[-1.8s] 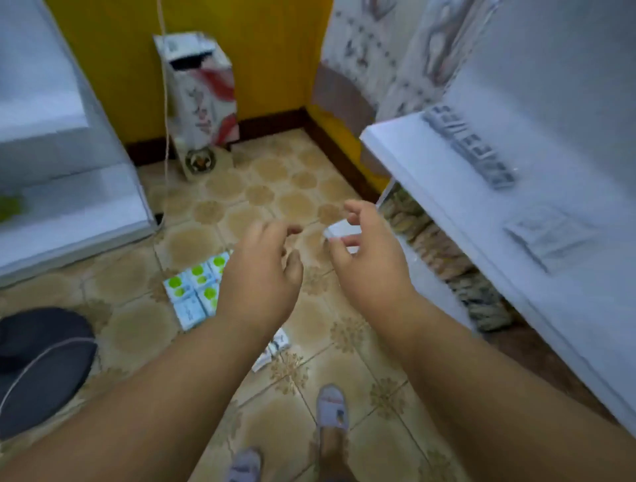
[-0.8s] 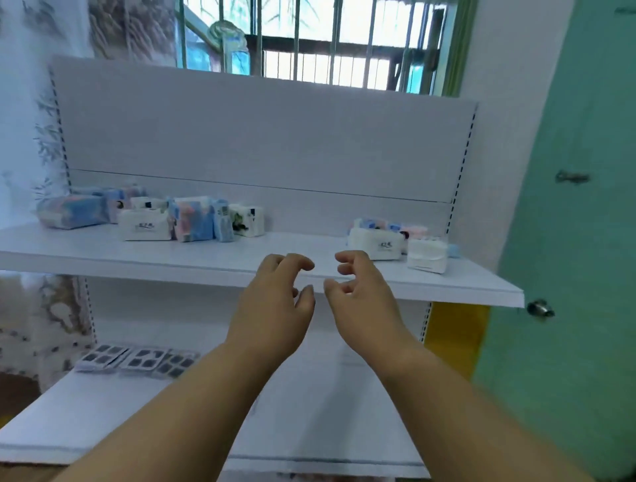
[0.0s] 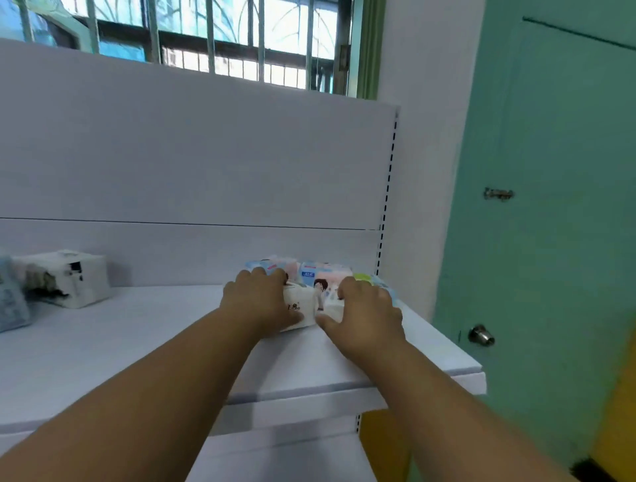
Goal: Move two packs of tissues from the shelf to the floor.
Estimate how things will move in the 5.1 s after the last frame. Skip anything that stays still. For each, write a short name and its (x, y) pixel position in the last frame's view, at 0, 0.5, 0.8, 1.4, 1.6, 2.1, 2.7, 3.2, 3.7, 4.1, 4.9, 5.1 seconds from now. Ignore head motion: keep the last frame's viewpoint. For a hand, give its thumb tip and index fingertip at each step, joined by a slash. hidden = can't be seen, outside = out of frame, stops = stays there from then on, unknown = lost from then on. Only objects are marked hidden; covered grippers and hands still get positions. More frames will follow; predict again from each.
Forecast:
white tissue pack with black cartoon print: (290, 306) (217, 277) outside hidden hidden hidden hidden hidden hidden hidden hidden hidden
white tissue pack with black cartoon print: (338, 308) (302, 295) (79, 477) hidden hidden hidden hidden hidden hidden hidden hidden hidden
left hand: (304, 313)/(284, 275) (212, 260)/(206, 271) outside unknown
right hand: (319, 310)/(340, 289) (314, 254)/(319, 265) (129, 353)/(146, 389) unknown

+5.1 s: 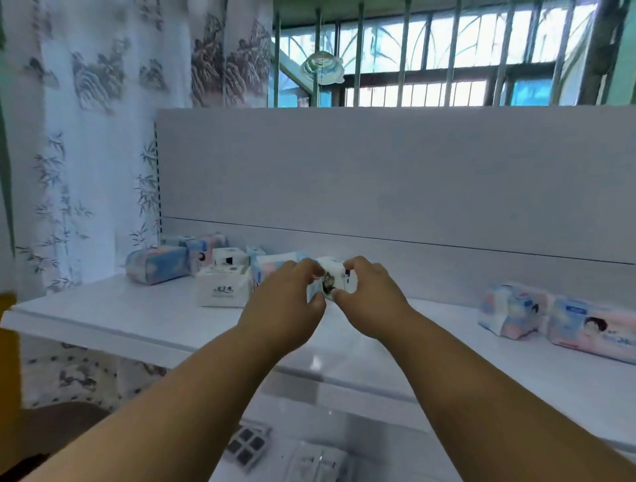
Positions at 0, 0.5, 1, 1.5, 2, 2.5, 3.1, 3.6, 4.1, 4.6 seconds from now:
white tissue pack with black cartoon print: (335, 278) (336, 274) (272, 236) (278, 234) (245, 299) hidden outside outside outside outside
white tissue pack with black cartoon print: (223, 286) (223, 286) (239, 283) (207, 253) (124, 334) hidden hidden outside outside outside
left hand: (323, 287)/(323, 266) (290, 267)/(291, 253) (245, 278)/(222, 258) (184, 241)/(184, 247) (132, 329)/(104, 348) unknown
right hand: (334, 287)/(343, 261) (336, 277)/(350, 266) (267, 236)/(296, 230) (277, 239)/(290, 237) (249, 314)/(268, 294) unknown

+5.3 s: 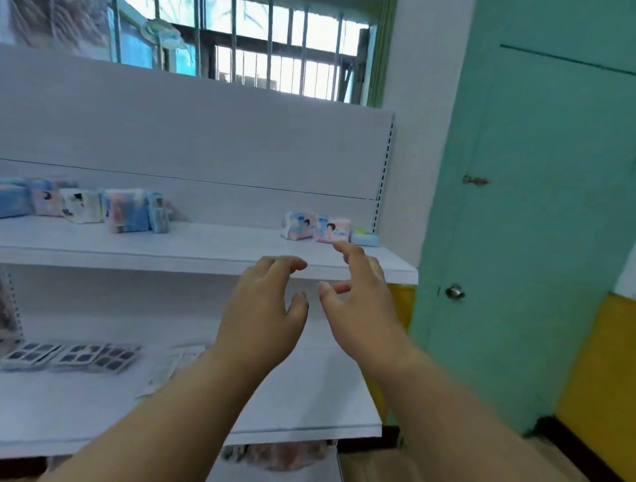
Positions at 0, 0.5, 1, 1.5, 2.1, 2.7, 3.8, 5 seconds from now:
pink and blue tissue pack: (298, 226) (298, 226) (308, 225) (288, 218) (261, 278) outside outside hidden
pink and blue tissue pack: (333, 231) (333, 231) (324, 235) (321, 229) (308, 277) outside outside hidden
left hand: (301, 290)/(305, 259) (313, 225)/(313, 209) (318, 216)/(311, 200) (293, 205)/(283, 206) (266, 273)/(249, 269) outside outside (46, 306)/(53, 274)
right hand: (321, 280)/(332, 237) (319, 229)/(329, 208) (326, 225)/(331, 208) (328, 212)/(338, 205) (307, 266)/(322, 260) outside outside (94, 286)/(120, 240)

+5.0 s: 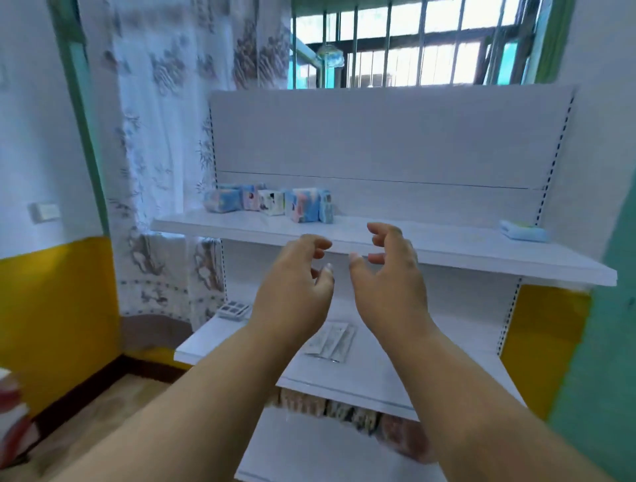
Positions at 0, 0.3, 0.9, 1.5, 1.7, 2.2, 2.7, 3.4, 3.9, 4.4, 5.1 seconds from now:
pink and blue tissue pack: (223, 200) (223, 200) (223, 200) (232, 190) (230, 195) (207, 179) (220, 202) (277, 316) outside outside outside
pink and blue tissue pack: (251, 198) (251, 198) (251, 198) (245, 193) (246, 196) (232, 188) (248, 208) (312, 307) outside outside outside
left hand: (330, 261)/(331, 241) (305, 230)/(304, 216) (269, 196)/(266, 190) (236, 192)/(224, 182) (233, 200)/(221, 187) (208, 180)/(201, 180) (214, 199)/(221, 203) (273, 314)/(282, 315) outside outside outside
right hand: (354, 250)/(367, 219) (316, 223)/(326, 200) (275, 198)/(273, 186) (243, 187)/(243, 178) (242, 187)/(244, 180) (242, 165)/(241, 173) (255, 179)/(251, 184) (313, 253)/(332, 267) outside/(556, 472) outside outside

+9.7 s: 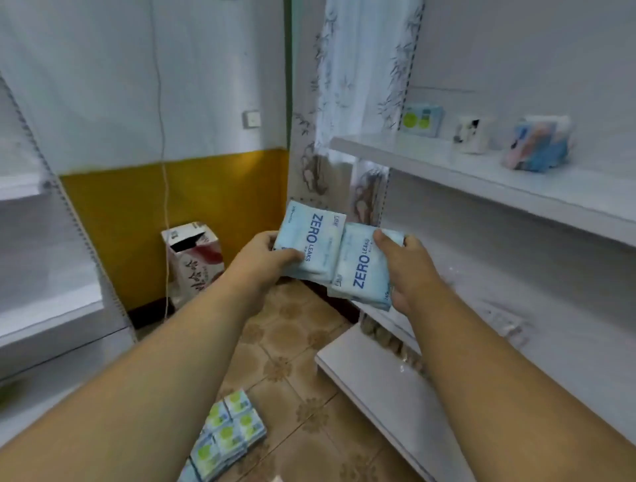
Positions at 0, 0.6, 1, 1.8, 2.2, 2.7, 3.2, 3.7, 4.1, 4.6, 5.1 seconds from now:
light blue ZERO tissue pack: (310, 241) (192, 328) (141, 369) (161, 460) (158, 445) hidden hidden hidden hidden hidden hidden
light blue ZERO tissue pack: (366, 263) (235, 315) (179, 345) (184, 437) (176, 429) hidden hidden hidden hidden hidden hidden
pink and blue tissue pack: (538, 143) (538, 143) (538, 143) (538, 143) (538, 143) (538, 143) (538, 143) (538, 143) (538, 143) (522, 143) (500, 131)
pink and blue tissue pack: hidden hidden hidden hidden hidden hidden hidden (629, 104) (575, 123) (547, 133) (532, 139)
left hand: (305, 253)/(294, 239) (186, 325)/(177, 318) (132, 375)/(122, 374) (153, 463)/(148, 467) (163, 453)/(156, 443) (180, 287)/(185, 274) (340, 214)/(357, 194) (535, 204)/(567, 177) (540, 139)/(542, 120) (530, 152)/(511, 136) (514, 127)/(488, 121)
right hand: (371, 235)/(380, 241) (232, 297)/(239, 295) (175, 339)/(184, 339) (186, 433)/(194, 430) (180, 431)/(186, 417) (197, 274)/(201, 255) (375, 211)/(398, 178) (604, 209)/outside (559, 138)/(586, 108) (552, 136)/(557, 123) (515, 148)/(532, 131)

